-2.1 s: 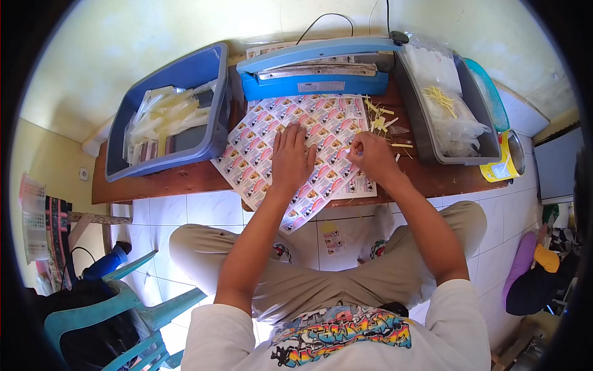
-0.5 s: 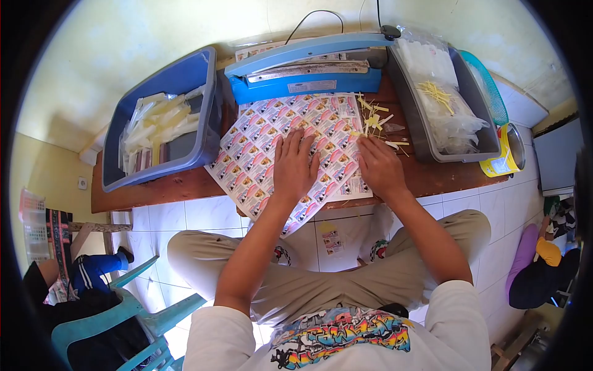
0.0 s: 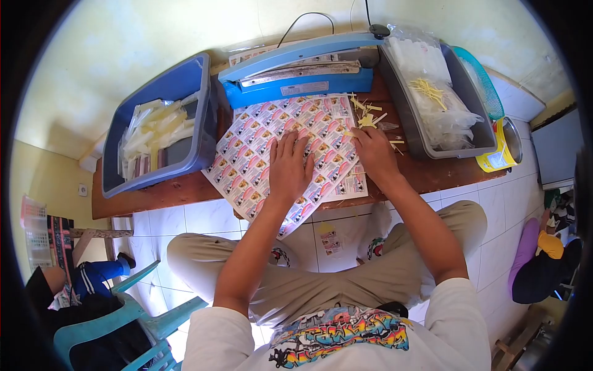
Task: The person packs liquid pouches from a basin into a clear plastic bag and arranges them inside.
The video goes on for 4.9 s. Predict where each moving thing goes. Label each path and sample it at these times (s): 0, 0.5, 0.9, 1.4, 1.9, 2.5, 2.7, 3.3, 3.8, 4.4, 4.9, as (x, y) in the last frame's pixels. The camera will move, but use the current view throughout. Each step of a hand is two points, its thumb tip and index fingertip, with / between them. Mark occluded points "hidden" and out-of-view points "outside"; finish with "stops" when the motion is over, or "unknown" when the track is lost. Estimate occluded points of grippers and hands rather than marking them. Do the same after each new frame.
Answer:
left hand: (310, 155)/(305, 137) (310, 155)/(305, 137) (308, 153)/(304, 137) (244, 126)/(237, 113) (125, 143)/(123, 136) (123, 166)/(119, 155) (126, 167)/(119, 158) (125, 155)/(123, 155) (126, 153)/(126, 152) (125, 153)/(126, 153) (114, 139)/(116, 141)
right hand: (355, 141)/(354, 129) (367, 133)/(368, 127) (358, 133)/(359, 123) (285, 138)/(277, 124) (144, 130)/(137, 117) (134, 149)/(130, 140) (136, 149)/(131, 140) (139, 149)/(132, 141) (139, 149)/(133, 141) (139, 149)/(133, 141) (143, 141)/(136, 137)

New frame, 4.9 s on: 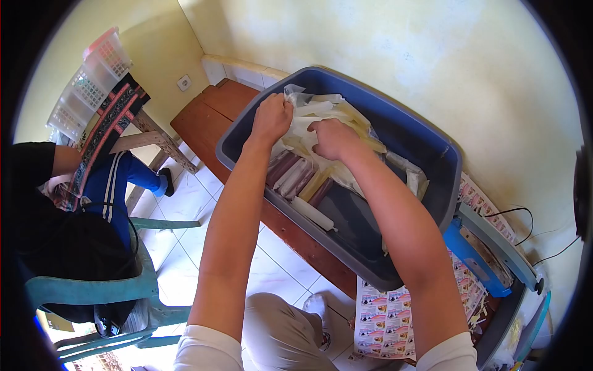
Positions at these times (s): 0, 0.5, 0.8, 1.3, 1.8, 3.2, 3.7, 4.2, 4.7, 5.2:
stack of clear plastic bags: (296, 104) (314, 99) (310, 104) (308, 117) (309, 125) (313, 128) (318, 121) (331, 116) (339, 114) (339, 127)
left hand: (288, 102)/(284, 103) (296, 109)/(304, 107) (299, 105)/(308, 99) (284, 106)/(287, 97) (294, 114)/(297, 107) (305, 101)/(299, 100) (312, 87)/(307, 84) (337, 85)/(333, 83) (346, 101)/(347, 77) (330, 150)/(337, 123)
right hand: (320, 148)/(312, 130) (324, 111)/(335, 71) (314, 122)/(319, 89) (324, 128)/(319, 106) (325, 137)/(314, 121) (334, 139)/(325, 125) (337, 136)/(335, 125) (347, 112)/(347, 91) (354, 101)/(352, 92) (374, 118)/(368, 107)

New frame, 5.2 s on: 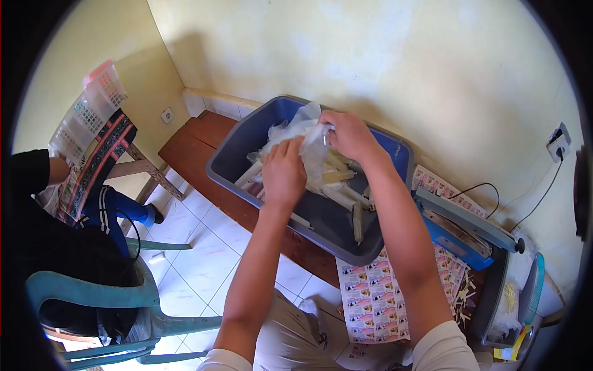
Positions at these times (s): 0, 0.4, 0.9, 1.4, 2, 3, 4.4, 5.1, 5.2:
stack of clear plastic bags: (302, 141) (318, 160) (367, 165) (447, 225) (433, 285) (430, 286) stops
left hand: (298, 160)/(300, 138) (343, 195)/(341, 161) (365, 201)/(377, 162) (422, 256)/(455, 235) (415, 301)/(437, 290) (415, 316)/(424, 296) (409, 292)/(421, 287) (419, 303)/(419, 302) (417, 302)/(417, 301)
right hand: (329, 130)/(323, 122) (365, 171)/(363, 161) (409, 189)/(411, 180) (478, 266)/(484, 257) (454, 313)/(459, 305) (460, 308)/(464, 301) (450, 305)/(463, 291) (428, 313)/(436, 300) (429, 313)/(437, 300)

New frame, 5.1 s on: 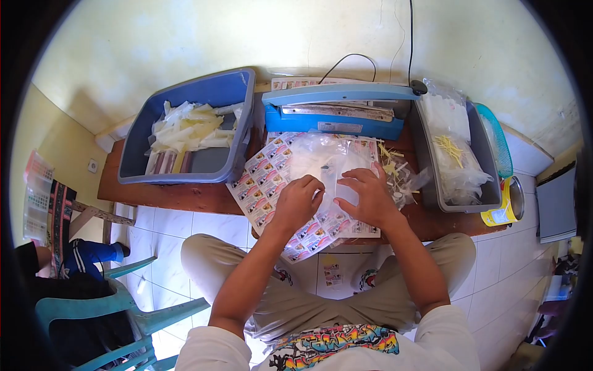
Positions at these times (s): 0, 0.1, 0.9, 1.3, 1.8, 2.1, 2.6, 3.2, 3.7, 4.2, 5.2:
stack of clear plastic bags: (328, 169) (328, 169) (330, 174) (330, 173) (330, 174) (330, 174) (327, 173) (309, 178) (309, 178) (309, 178) (323, 177)
white liquid pouch: hidden hidden hidden hidden hidden hidden hidden hidden hidden (185, 141) (328, 167)
left hand: (321, 193)/(321, 192) (319, 193)/(319, 192) (314, 189)/(318, 182) (307, 183)/(313, 177) (307, 190)/(318, 181) (296, 188)/(307, 175) (322, 204)/(318, 189) (183, 125)/(185, 118) (175, 149)/(175, 139) (180, 149)/(175, 140) (309, 183)/(307, 146)
right hand: (340, 199)/(342, 183) (340, 199)/(340, 182) (353, 187)/(349, 181) (354, 188)/(352, 178) (360, 184)/(354, 176) (368, 187)/(360, 177) (358, 200)/(359, 184) (220, 128)/(220, 116) (188, 134)/(186, 123) (192, 135)/(188, 133) (334, 175)/(337, 159)

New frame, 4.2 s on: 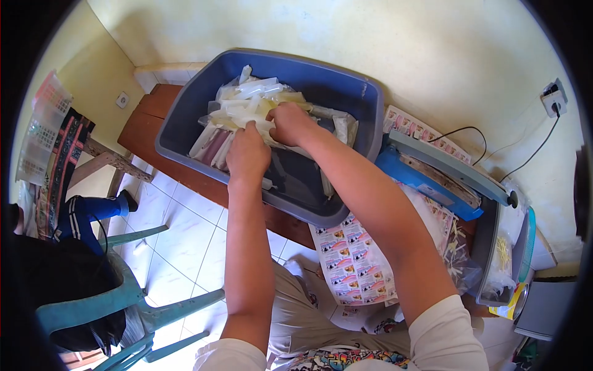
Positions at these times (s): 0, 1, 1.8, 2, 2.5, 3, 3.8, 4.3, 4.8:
stack of clear plastic bags: (422, 218) (414, 248) (412, 237) (413, 236) (407, 232) (409, 230) (406, 227) (406, 226) (409, 233)
white liquid pouch: (266, 132) (437, 256) (432, 285) (428, 278) (417, 272) (420, 267) (420, 261) (417, 260) hidden
left hand: (258, 142)/(253, 125) (413, 261)/(431, 230) (414, 257)/(412, 253) (416, 262)/(415, 258) (400, 264)/(414, 256) (397, 264)/(413, 260) (395, 258)/(412, 245) (393, 255)/(413, 239) (393, 262)/(420, 249)
right hand: (277, 128)/(271, 121) (437, 266)/(445, 251) (427, 289)/(434, 280) (423, 279)/(433, 273) (412, 288)/(421, 275) (415, 279)/(430, 263) (418, 272)/(429, 264) (418, 271)/(428, 260) (422, 279)/(435, 264)

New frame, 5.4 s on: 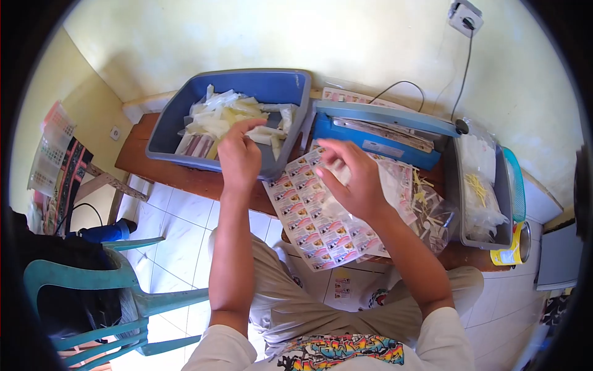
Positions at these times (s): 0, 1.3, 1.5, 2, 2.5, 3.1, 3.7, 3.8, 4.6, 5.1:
pale yellow liquid pouch: hidden (232, 125) (231, 119) (249, 107) (349, 147) (397, 220) (402, 203) (398, 198) (390, 186) (387, 181)
left hand: (246, 139)/(261, 121) (220, 133)/(223, 123) (223, 131)/(223, 119) (254, 112)/(247, 102) (352, 157)/(346, 149) (369, 211)/(368, 202) (374, 196)/(380, 191) (376, 204)/(382, 198) (369, 207)/(375, 191) (375, 206)/(376, 184)
right hand: (320, 170)/(322, 143) (237, 123)/(241, 115) (234, 114)/(235, 110) (251, 104)/(252, 93) (353, 164)/(356, 140) (402, 226)/(401, 213) (404, 212)/(409, 204) (402, 209)/(409, 202) (393, 215)/(401, 188) (390, 206)/(396, 197)

